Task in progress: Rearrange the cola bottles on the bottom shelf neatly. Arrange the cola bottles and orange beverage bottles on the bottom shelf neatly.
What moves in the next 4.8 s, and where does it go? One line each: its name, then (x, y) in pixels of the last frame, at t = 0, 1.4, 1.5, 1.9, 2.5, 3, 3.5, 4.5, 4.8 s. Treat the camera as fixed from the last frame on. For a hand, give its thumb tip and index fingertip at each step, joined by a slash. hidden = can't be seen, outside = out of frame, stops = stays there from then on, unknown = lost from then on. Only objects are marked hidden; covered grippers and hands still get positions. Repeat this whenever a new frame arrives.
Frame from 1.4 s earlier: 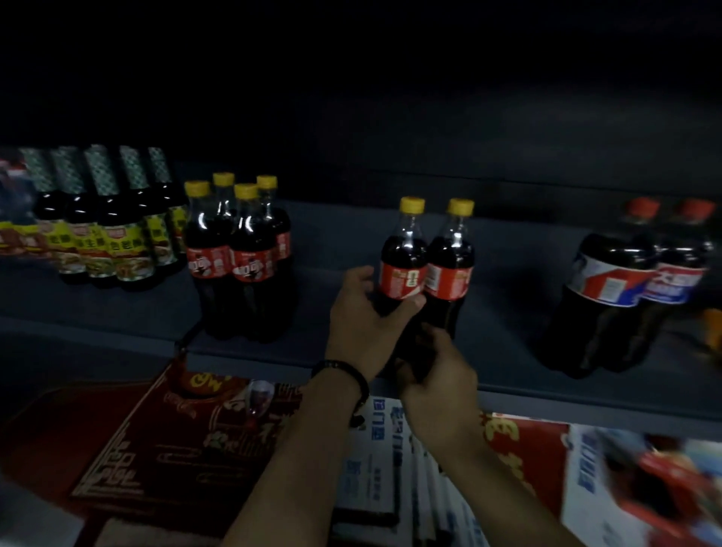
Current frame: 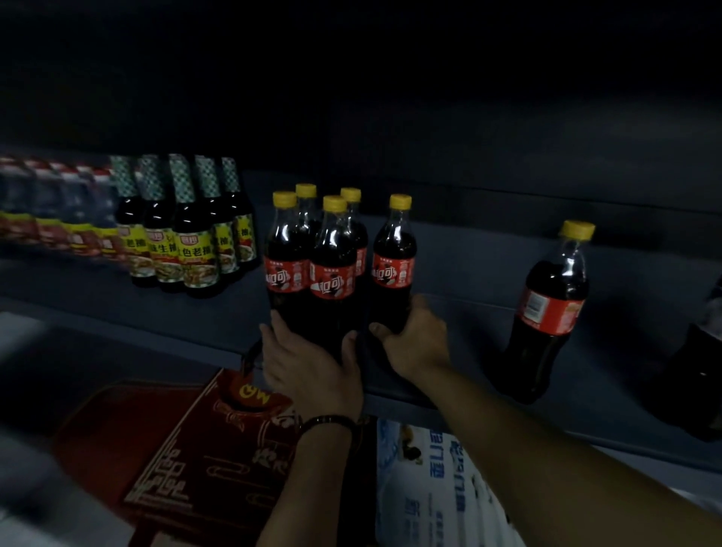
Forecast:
small yellow-capped cola bottle: (548, 316) (549, 318) (544, 318) (498, 317) (392, 294) (378, 290) stops
large red-capped Dayao cola bottle: (702, 361) (702, 361) (702, 361) (702, 361) (702, 361) (702, 361) (702, 361) (702, 361) (719, 330)
left hand: (349, 329)/(272, 316) (548, 319)/(527, 299) (556, 319)/(531, 299) (466, 318)/(459, 301) (331, 322)/(279, 310) (325, 325)/(286, 316) (344, 331)/(308, 299) outside/(690, 356) outside/(714, 353)
right hand: (374, 322)/(400, 298) (535, 384)/(535, 356) (530, 382)/(537, 352) (476, 386)/(495, 352) (367, 351)/(393, 321) (352, 350)/(380, 328) (392, 365)/(411, 342) outside outside

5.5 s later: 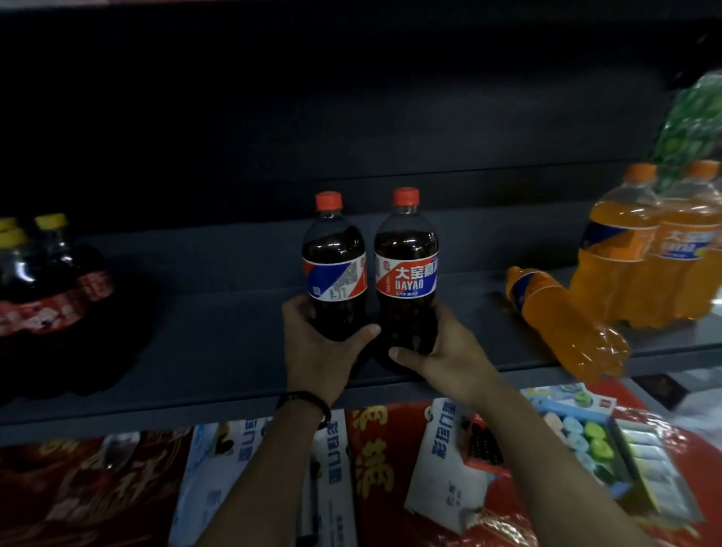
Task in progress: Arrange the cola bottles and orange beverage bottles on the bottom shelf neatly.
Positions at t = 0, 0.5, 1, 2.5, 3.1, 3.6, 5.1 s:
large red-capped Dayao cola bottle: (335, 282) (330, 282) (327, 281) (302, 285) stops
large red-capped Dayao cola bottle: (406, 280) (396, 278) (387, 277) (393, 278) stops
orange soda bottle: (566, 321) (566, 321) (566, 321) (548, 322) (528, 305) (511, 263) (508, 254)
orange soda bottle: (614, 248) (614, 248) (614, 248) (614, 248) (614, 248) (614, 248) (564, 246)
left hand: (379, 332)/(326, 299) (354, 332)/(326, 297) (356, 329)/(324, 290) (595, 295)/(544, 304) (573, 282)/(541, 299) (569, 293)/(520, 248) (545, 309)/(501, 281)
right hand: (392, 352)/(414, 306) (384, 346)/(406, 303) (376, 341)/(395, 297) (613, 360)/(626, 346) (564, 359)/(591, 318) (559, 338)/(557, 309) (543, 295)/(581, 263)

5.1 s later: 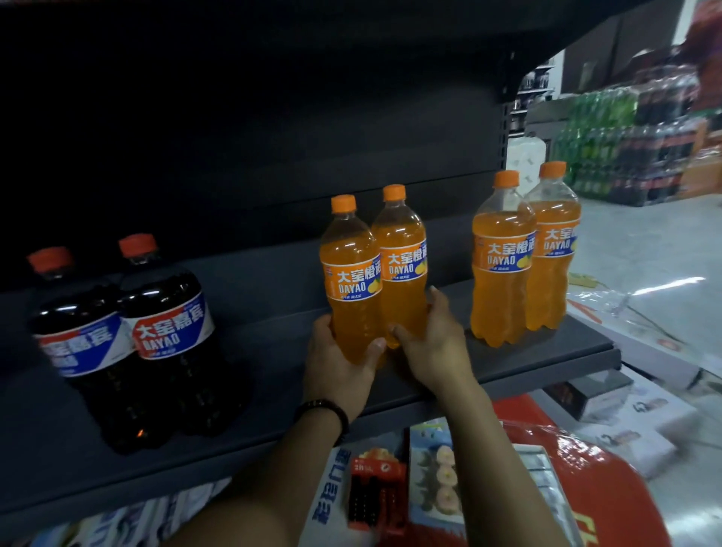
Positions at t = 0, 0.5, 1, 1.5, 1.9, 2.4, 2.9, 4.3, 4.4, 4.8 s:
orange soda bottle: (353, 283) (343, 288) (342, 289) (334, 292) stops
orange soda bottle: (402, 268) (403, 280) (401, 280) (391, 279) stops
orange soda bottle: (502, 259) (502, 259) (502, 259) (502, 259) (502, 259) (464, 265) (457, 266) (447, 270) stops
orange soda bottle: (552, 247) (552, 247) (552, 247) (552, 247) (552, 247) (552, 247) (552, 247) (542, 246) (537, 251) (510, 262)
left hand: (385, 341)/(344, 314) (368, 342)/(337, 318) (378, 335)/(337, 317) (371, 344)/(341, 328) (490, 388)/(495, 371) (430, 376)/(441, 341) (430, 381)/(432, 323) (433, 381)/(472, 342) stops
right hand: (387, 324)/(428, 284) (395, 345)/(422, 304) (394, 343)/(417, 301) (476, 310)/(501, 300) (489, 317)/(534, 291) (449, 330)/(491, 300) (442, 323)/(481, 297) (507, 294)/(555, 275) (503, 300)/(550, 278) (480, 319)/(523, 285)

